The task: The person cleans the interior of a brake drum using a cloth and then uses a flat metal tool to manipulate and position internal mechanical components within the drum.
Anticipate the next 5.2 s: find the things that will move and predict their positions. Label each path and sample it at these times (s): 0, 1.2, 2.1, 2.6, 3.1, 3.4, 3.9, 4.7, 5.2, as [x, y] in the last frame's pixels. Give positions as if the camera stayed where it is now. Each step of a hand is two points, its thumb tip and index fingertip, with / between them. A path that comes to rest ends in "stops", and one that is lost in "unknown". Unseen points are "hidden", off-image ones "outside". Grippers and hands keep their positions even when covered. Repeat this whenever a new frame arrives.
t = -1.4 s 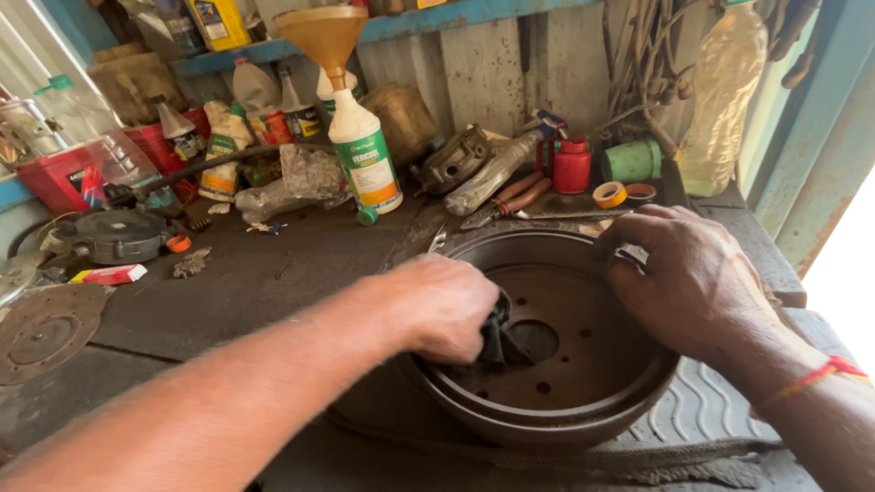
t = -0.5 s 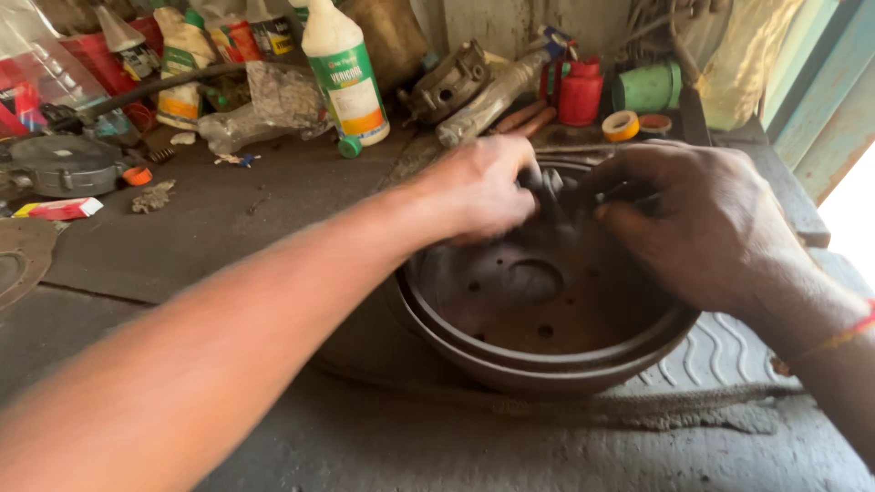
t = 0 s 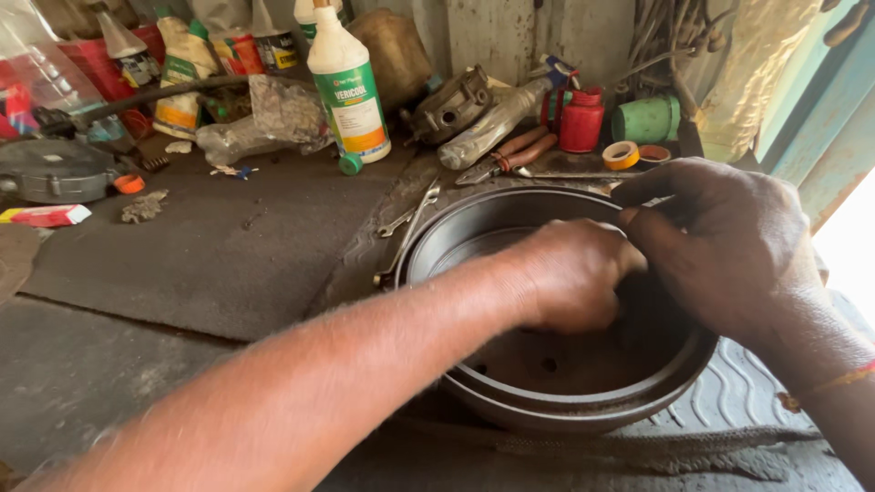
dark cleaning cloth: [637, 301] [546, 265] [518, 218] [507, 296] [500, 287] [476, 284] [569, 165] [410, 175] [426, 189]
round metal brake drum: [558, 309] [551, 306] [535, 308] [552, 316] [568, 305] [575, 317] [567, 300] [557, 302] [551, 307]
flat metal hacksaw blade: [689, 141] [689, 141] [689, 141] [689, 141] [689, 141] [689, 141] [698, 168] [704, 187] [690, 95]
left hand: [608, 297]/[640, 271] [523, 240]/[533, 234] [519, 210]/[537, 195] [480, 212]/[478, 192] [469, 200]/[474, 193] [469, 199]/[473, 190] [474, 177]/[484, 143] [414, 172]/[403, 136] [430, 181]/[429, 151]
right hand: [632, 215]/[633, 193] [635, 215]/[634, 190] [626, 210]/[622, 191] [625, 229]/[629, 208] [535, 316]/[518, 276] [489, 328]/[464, 262] [572, 203]/[553, 183] [693, 240]/[726, 201] [665, 154]/[652, 154]

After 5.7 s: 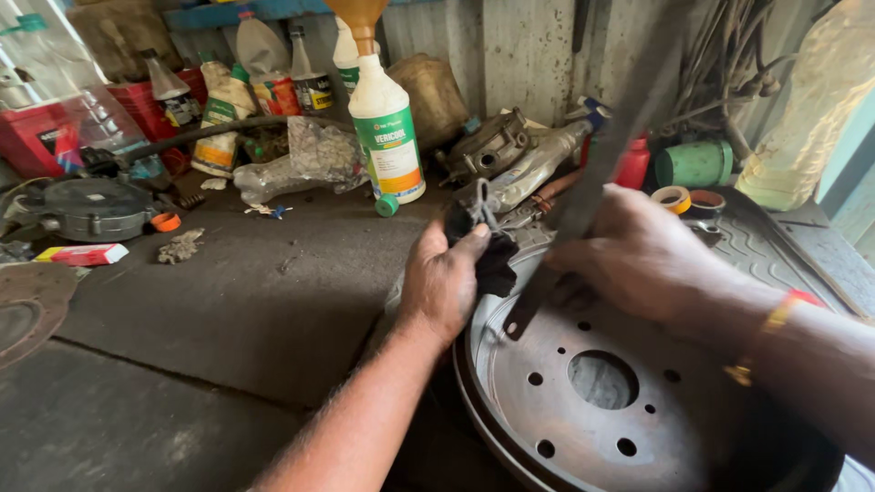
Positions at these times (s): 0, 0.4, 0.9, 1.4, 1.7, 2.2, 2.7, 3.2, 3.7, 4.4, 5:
flat metal hacksaw blade: [602, 161] [554, 158] [541, 189] [546, 193] [543, 186] [540, 190] [557, 172] [568, 155] [570, 148] [554, 184] [574, 153]
left hand: [483, 229]/[486, 214] [477, 231]/[472, 223] [472, 234]/[470, 231] [473, 235]/[474, 225] [474, 238]/[476, 229] stops
right hand: [546, 256]/[550, 247] [513, 286]/[512, 284] [504, 304]/[506, 302] [505, 319]/[506, 314] [514, 325]/[514, 320] [509, 330]/[520, 327] [533, 306]/[541, 305] [530, 292]/[533, 296] [529, 285]/[535, 290] [528, 283]/[529, 284] [530, 283]/[528, 282]

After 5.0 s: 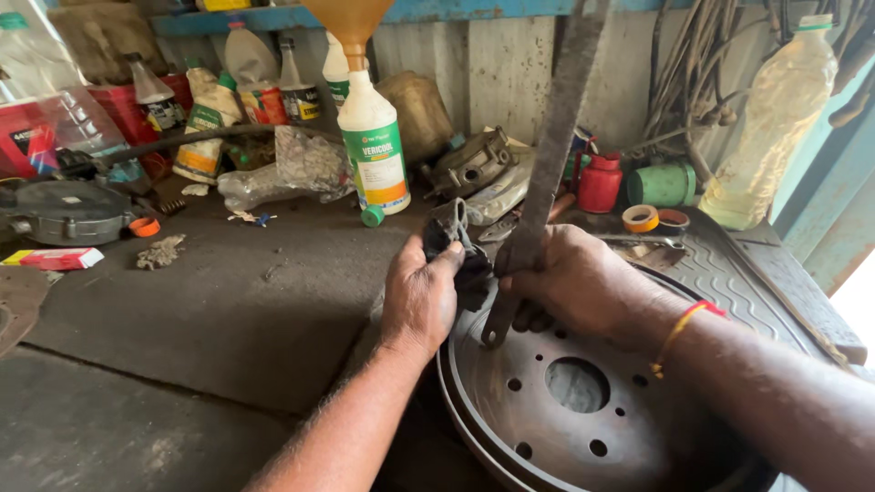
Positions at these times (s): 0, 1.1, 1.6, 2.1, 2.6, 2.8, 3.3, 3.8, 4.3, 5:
dark cleaning cloth: [458, 250] [432, 246] stops
flat metal hacksaw blade: [545, 167] [524, 196] [507, 209] [498, 243] [502, 235] [509, 226] [508, 231] [521, 204] [514, 236] [530, 180]
left hand: [458, 244]/[455, 240] [435, 242]/[426, 233] [438, 244]/[431, 236] [438, 245]/[430, 238] [439, 244]/[431, 235] [441, 245]/[434, 237] [440, 246]/[435, 240] [441, 248]/[437, 244] [441, 246]/[435, 239] [439, 245]/[432, 236]
right hand: [504, 290]/[503, 290] [486, 303]/[491, 307] [480, 315]/[478, 311] [491, 332]/[493, 329] [491, 333]/[494, 330] [502, 332]/[502, 329] [500, 331]/[502, 329] [505, 334]/[501, 326] [514, 337]/[525, 337] [501, 284]/[508, 288]

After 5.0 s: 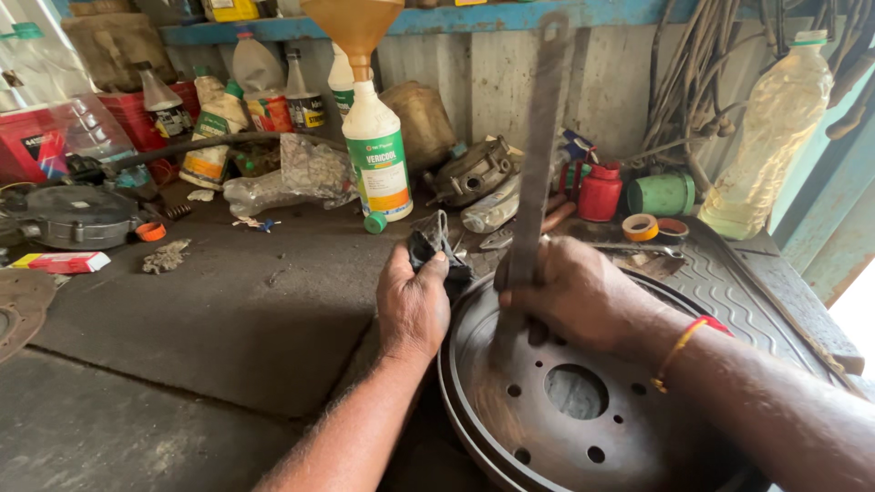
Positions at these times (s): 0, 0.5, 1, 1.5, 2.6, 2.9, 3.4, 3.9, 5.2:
flat metal hacksaw blade: [530, 194] [523, 198] [514, 211] [496, 245] [491, 224] [491, 219] [509, 214] [527, 194] [512, 212]
right hand: [500, 295]/[508, 300] [497, 315]/[497, 314] [493, 333]/[495, 331] [490, 350]/[494, 347] [487, 330]/[493, 329] [485, 340]/[488, 337] [496, 313]/[504, 306] [497, 300]/[501, 301] [492, 316]/[492, 315]

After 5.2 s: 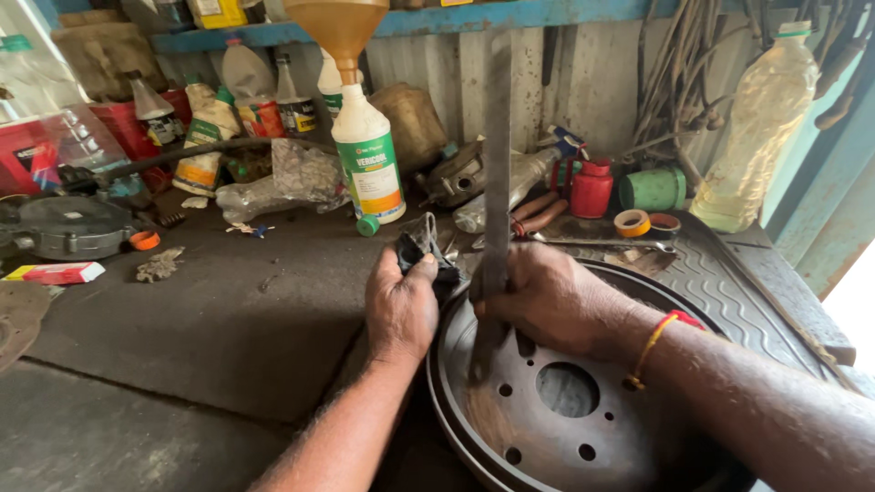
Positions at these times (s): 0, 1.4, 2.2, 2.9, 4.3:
dark cleaning cloth: [427, 258] [424, 260] [433, 254] [452, 251] [440, 253]
flat metal hacksaw blade: [496, 205] [486, 241] [622, 137] [654, 123] [542, 168]
left hand: [430, 257]/[426, 250] [428, 258]/[425, 253] [431, 254]/[428, 246] [472, 255]/[477, 260] [448, 250]/[450, 246]
right hand: [479, 309]/[480, 309] [480, 344]/[485, 340] [521, 225]/[519, 232] [517, 230]/[510, 220] [510, 279]/[518, 274]

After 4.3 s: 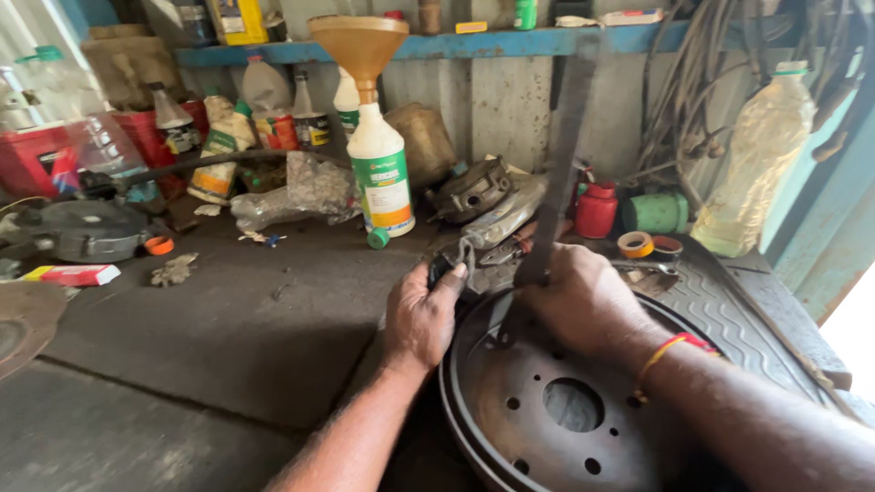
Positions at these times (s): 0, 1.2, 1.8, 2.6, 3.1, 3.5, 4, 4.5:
flat metal hacksaw blade: [555, 191] [535, 198] [565, 191] [532, 233] [545, 208] [542, 215] [533, 223] [536, 226]
right hand: [522, 297]/[529, 292] [506, 305]/[517, 302] [522, 304]/[530, 304] [516, 325]/[514, 318] [517, 327]/[518, 328] [521, 329]/[523, 329] [511, 341]/[509, 337] [515, 344]/[515, 340]

